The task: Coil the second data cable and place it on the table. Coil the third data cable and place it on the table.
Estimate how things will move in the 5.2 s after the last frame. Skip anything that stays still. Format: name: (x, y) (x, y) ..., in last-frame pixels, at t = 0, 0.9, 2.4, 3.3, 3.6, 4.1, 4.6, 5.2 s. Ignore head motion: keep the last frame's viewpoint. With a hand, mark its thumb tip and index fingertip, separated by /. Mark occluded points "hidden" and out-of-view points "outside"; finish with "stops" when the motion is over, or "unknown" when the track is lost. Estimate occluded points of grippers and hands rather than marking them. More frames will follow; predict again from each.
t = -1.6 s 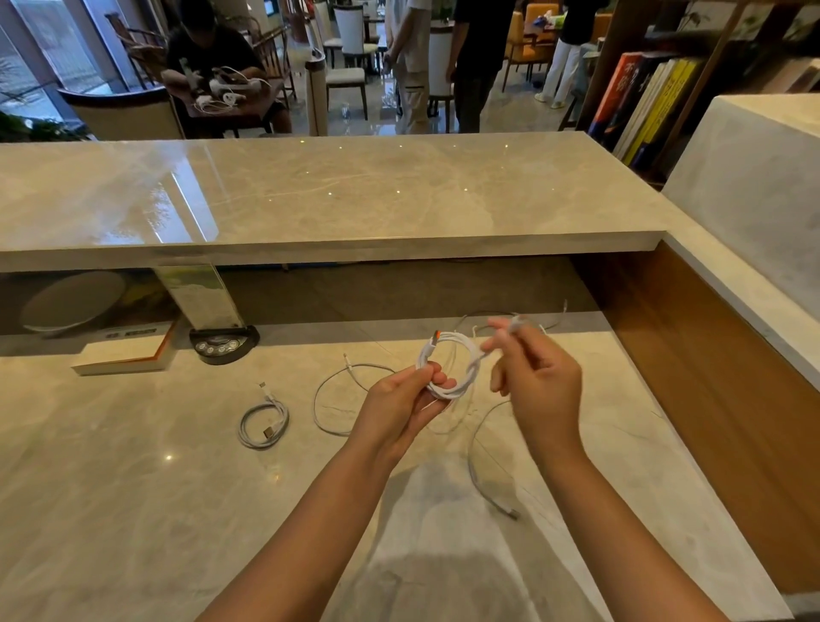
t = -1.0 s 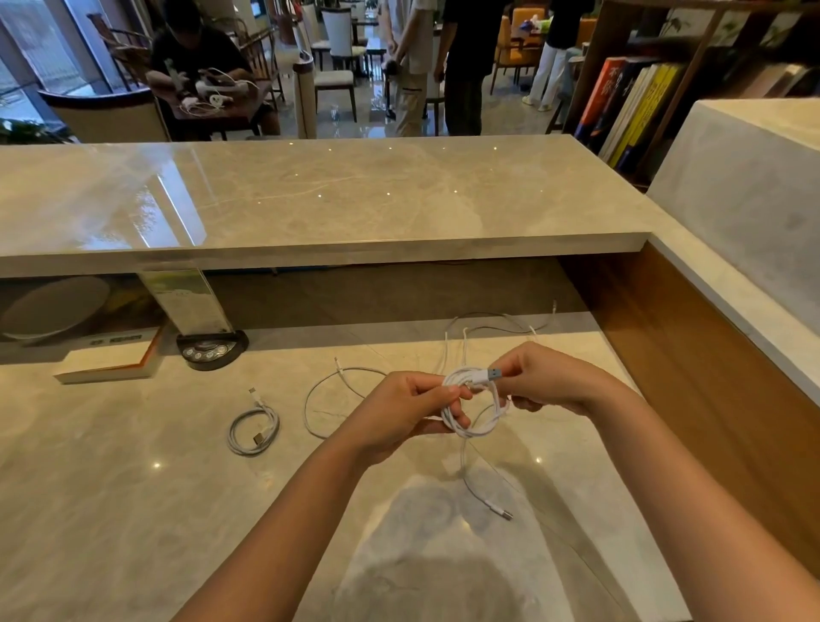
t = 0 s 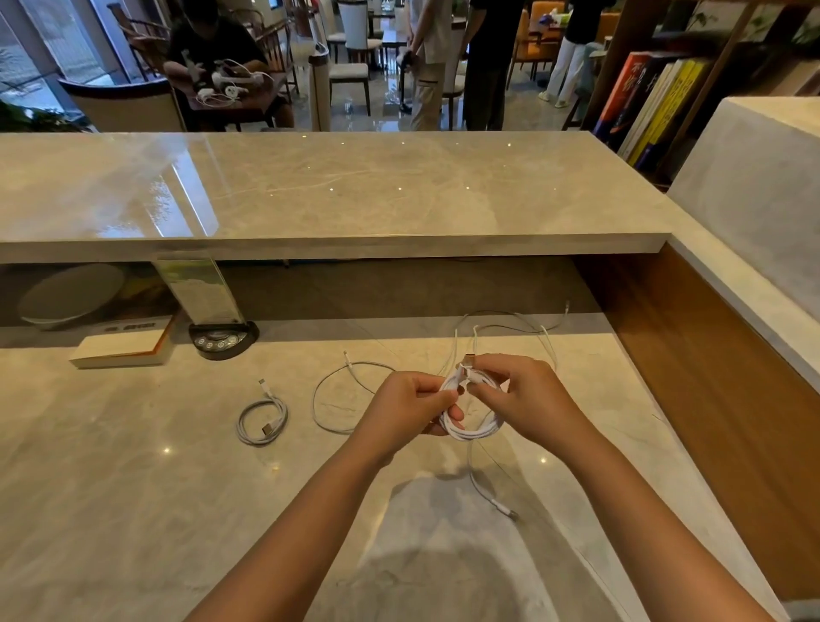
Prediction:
white data cable: (470, 404) (412, 410) (254, 412) (261, 415) stops
white data cable: (352, 382) (352, 382) (352, 382) (391, 410) (392, 363) (436, 313) (487, 437) (499, 416)
left hand: (453, 389)/(466, 396) (400, 395)/(412, 403) (244, 405)/(251, 394) (357, 451)/(362, 449) (363, 355)/(370, 355) (395, 249)/(403, 243) (474, 351)/(485, 357) (483, 383)/(491, 386)
right hand: (466, 382)/(457, 364) (425, 400)/(425, 397) (275, 406)/(285, 412) (399, 441)/(397, 443) (464, 321)/(458, 324) (538, 292)/(526, 293) (489, 395)/(475, 393) (494, 361)/(507, 365)

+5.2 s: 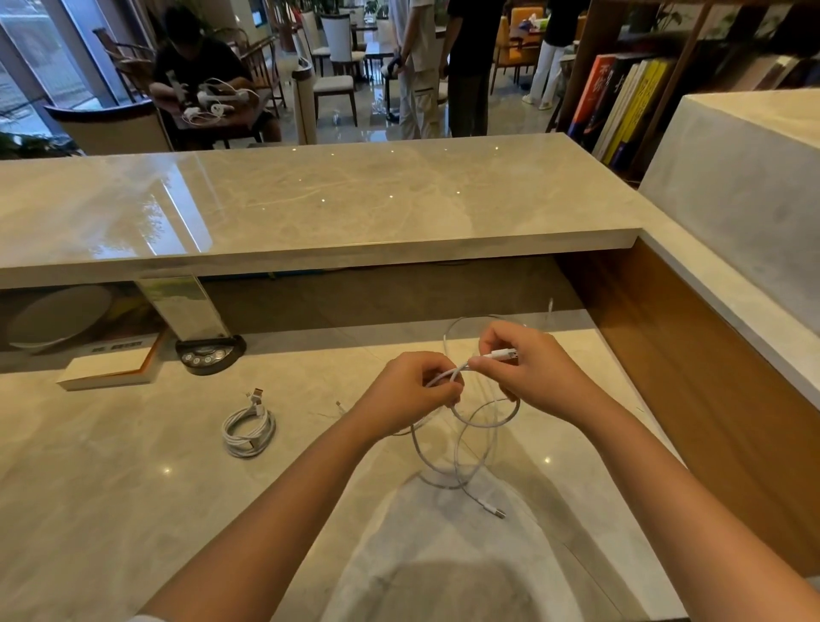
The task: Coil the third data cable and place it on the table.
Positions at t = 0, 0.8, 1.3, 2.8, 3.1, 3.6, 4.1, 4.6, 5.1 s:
white data cable: (464, 413) (471, 415) (458, 408) (428, 364) (430, 381) (417, 391) (405, 376) (398, 370) (384, 373)
left hand: (458, 384)/(466, 385) (451, 360)/(460, 343) (429, 360)/(442, 353) (390, 314)/(409, 320) (405, 341)/(418, 358) (395, 371)/(405, 382) (402, 359)/(418, 367) (405, 369)/(419, 375) (387, 354)/(407, 351)
right hand: (467, 361)/(480, 365) (489, 348)/(483, 367) (482, 369)/(472, 366) (481, 427)/(478, 456) (505, 398)/(531, 407) (471, 327)/(492, 337) (407, 363)/(388, 362) (452, 343)/(434, 342) (436, 390)/(428, 397)

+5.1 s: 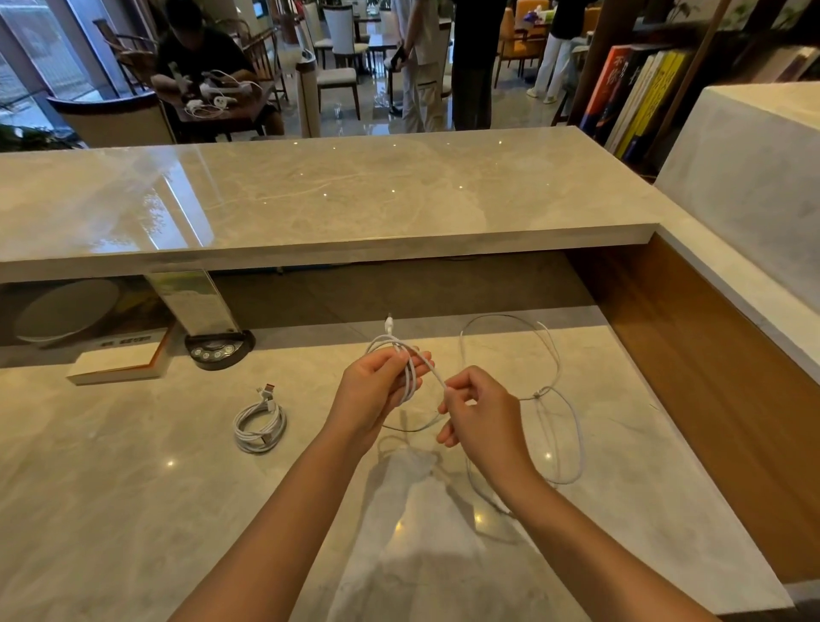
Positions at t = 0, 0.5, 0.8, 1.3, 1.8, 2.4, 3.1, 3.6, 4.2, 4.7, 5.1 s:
white data cable: (400, 369) (392, 359) (387, 375) (415, 411) (390, 382) (414, 386) (427, 365) (403, 349) (411, 363) (429, 372) (420, 368)
left hand: (404, 351)/(423, 348) (375, 335)/(380, 326) (365, 348)/(369, 348) (398, 389)/(397, 395) (391, 381)/(405, 383) (387, 370)/(397, 363) (394, 355)/(410, 361) (374, 354)/(386, 354) (379, 364)/(389, 363) (396, 374)/(403, 370) (392, 371)/(401, 368)
right hand: (453, 387)/(446, 395) (421, 420)/(415, 437) (478, 417)/(484, 429) (457, 348)/(461, 354) (388, 383)/(376, 370) (440, 366)/(416, 371) (468, 336)/(459, 347) (467, 387)/(459, 396) (463, 387)/(435, 379) (441, 362)/(434, 357) (434, 356)/(430, 354)

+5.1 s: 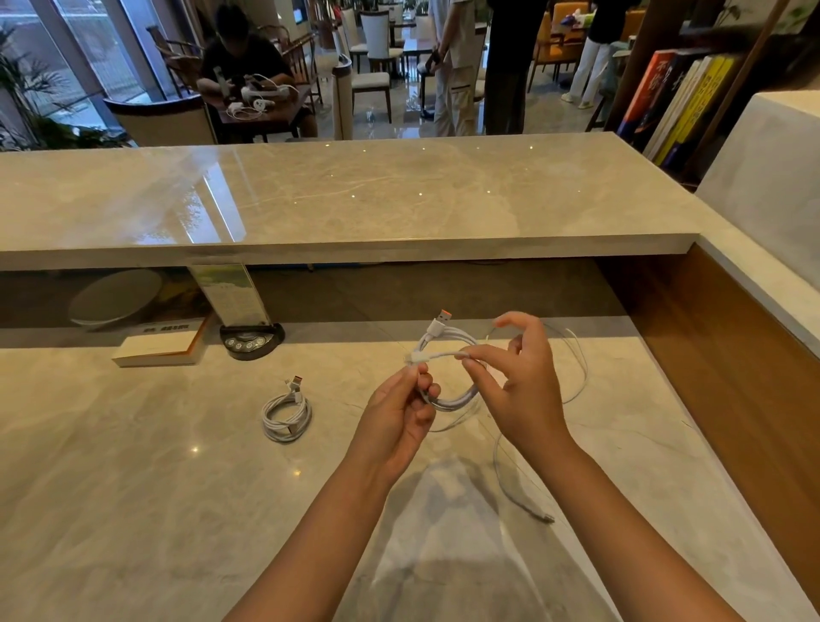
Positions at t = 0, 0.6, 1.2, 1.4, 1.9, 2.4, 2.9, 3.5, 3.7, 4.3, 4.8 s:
white data cable: (447, 368) (460, 368) (456, 375) (463, 380) (459, 388) (438, 399) (404, 402) (282, 400) (284, 395) (287, 406) (290, 408)
left hand: (419, 369)/(428, 367) (423, 354)/(433, 367) (425, 366)/(434, 375) (432, 363)/(448, 367) (425, 356)/(423, 359) (422, 355)/(421, 350) (375, 398)/(382, 392) (254, 410)/(257, 404) (257, 403)/(260, 397) (259, 416)/(265, 408) (265, 420)/(263, 419)
right hand: (461, 357)/(457, 354) (507, 356)/(481, 350) (477, 353)/(455, 364) (466, 346)/(462, 357) (467, 355)/(460, 363) (449, 388)/(452, 390) (426, 381)/(427, 397) (305, 388)/(308, 388) (304, 383)/(306, 383) (309, 398)/(309, 404) (307, 399)/(312, 410)

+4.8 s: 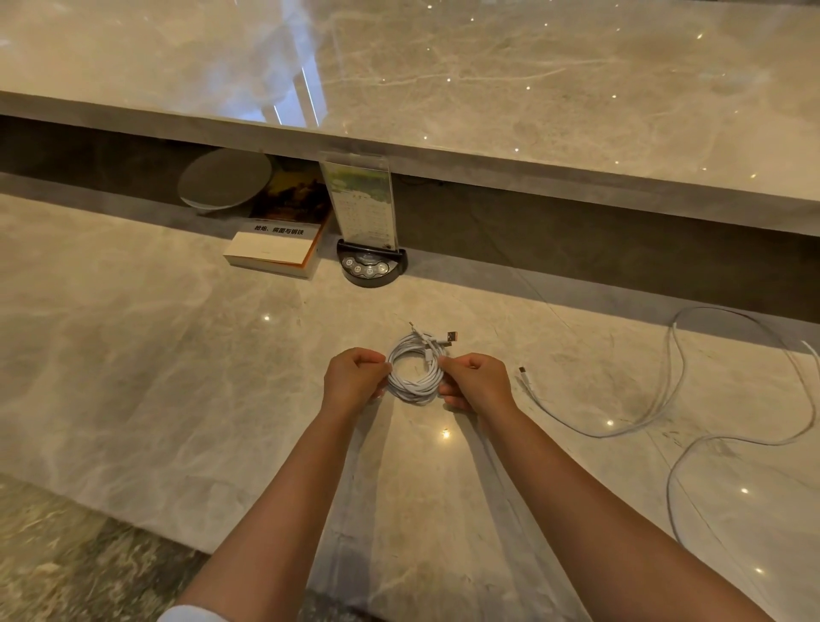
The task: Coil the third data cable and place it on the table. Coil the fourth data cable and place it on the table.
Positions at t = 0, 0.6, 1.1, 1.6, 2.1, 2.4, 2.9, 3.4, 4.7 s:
white data cable: (730, 398) (730, 398) (684, 403) (739, 390) (770, 398) (694, 381) (780, 351) (778, 434) (764, 417)
left hand: (387, 369)/(383, 366) (509, 415)/(508, 378) (678, 560)/(698, 532) outside outside outside outside outside outside
right hand: (438, 358)/(441, 371) (539, 431)/(537, 406) (711, 574)/(712, 565) outside outside outside outside outside outside

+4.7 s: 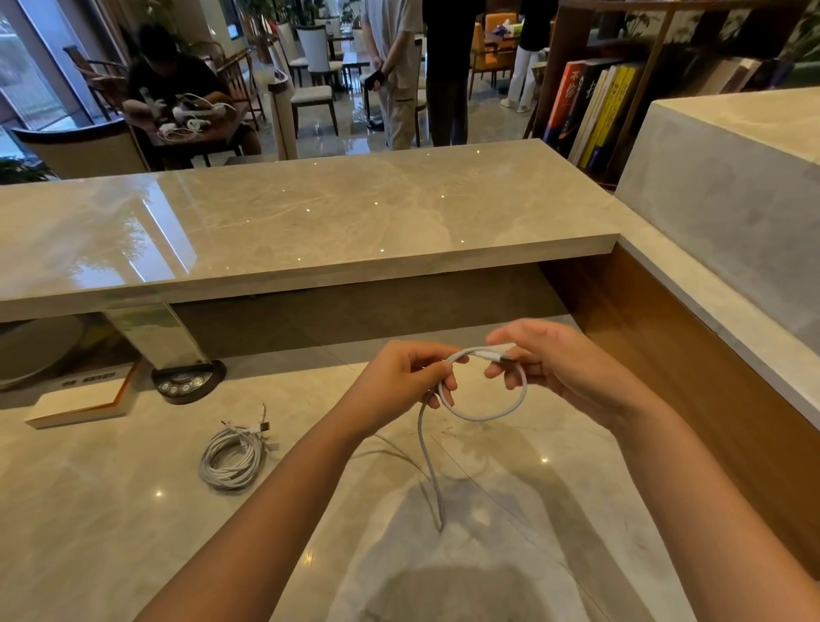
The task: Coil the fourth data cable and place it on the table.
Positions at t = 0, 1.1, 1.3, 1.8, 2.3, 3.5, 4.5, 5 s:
white data cable: (471, 391) (492, 345) (471, 319) (443, 327) (436, 361) (388, 342) (405, 385) (383, 370)
left hand: (448, 364)/(471, 355) (459, 341)/(477, 336) (443, 295)/(460, 292) (402, 288)/(424, 288) (401, 332)/(420, 338) (376, 321)/(391, 318) (386, 365)/(402, 377) (379, 363)/(399, 353)
right hand: (492, 340)/(482, 348) (534, 322)/(514, 316) (481, 393)/(461, 422) (531, 384)/(527, 392) (517, 347)/(529, 358) (415, 388)/(404, 376) (442, 327)/(448, 344) (393, 369)/(382, 357)

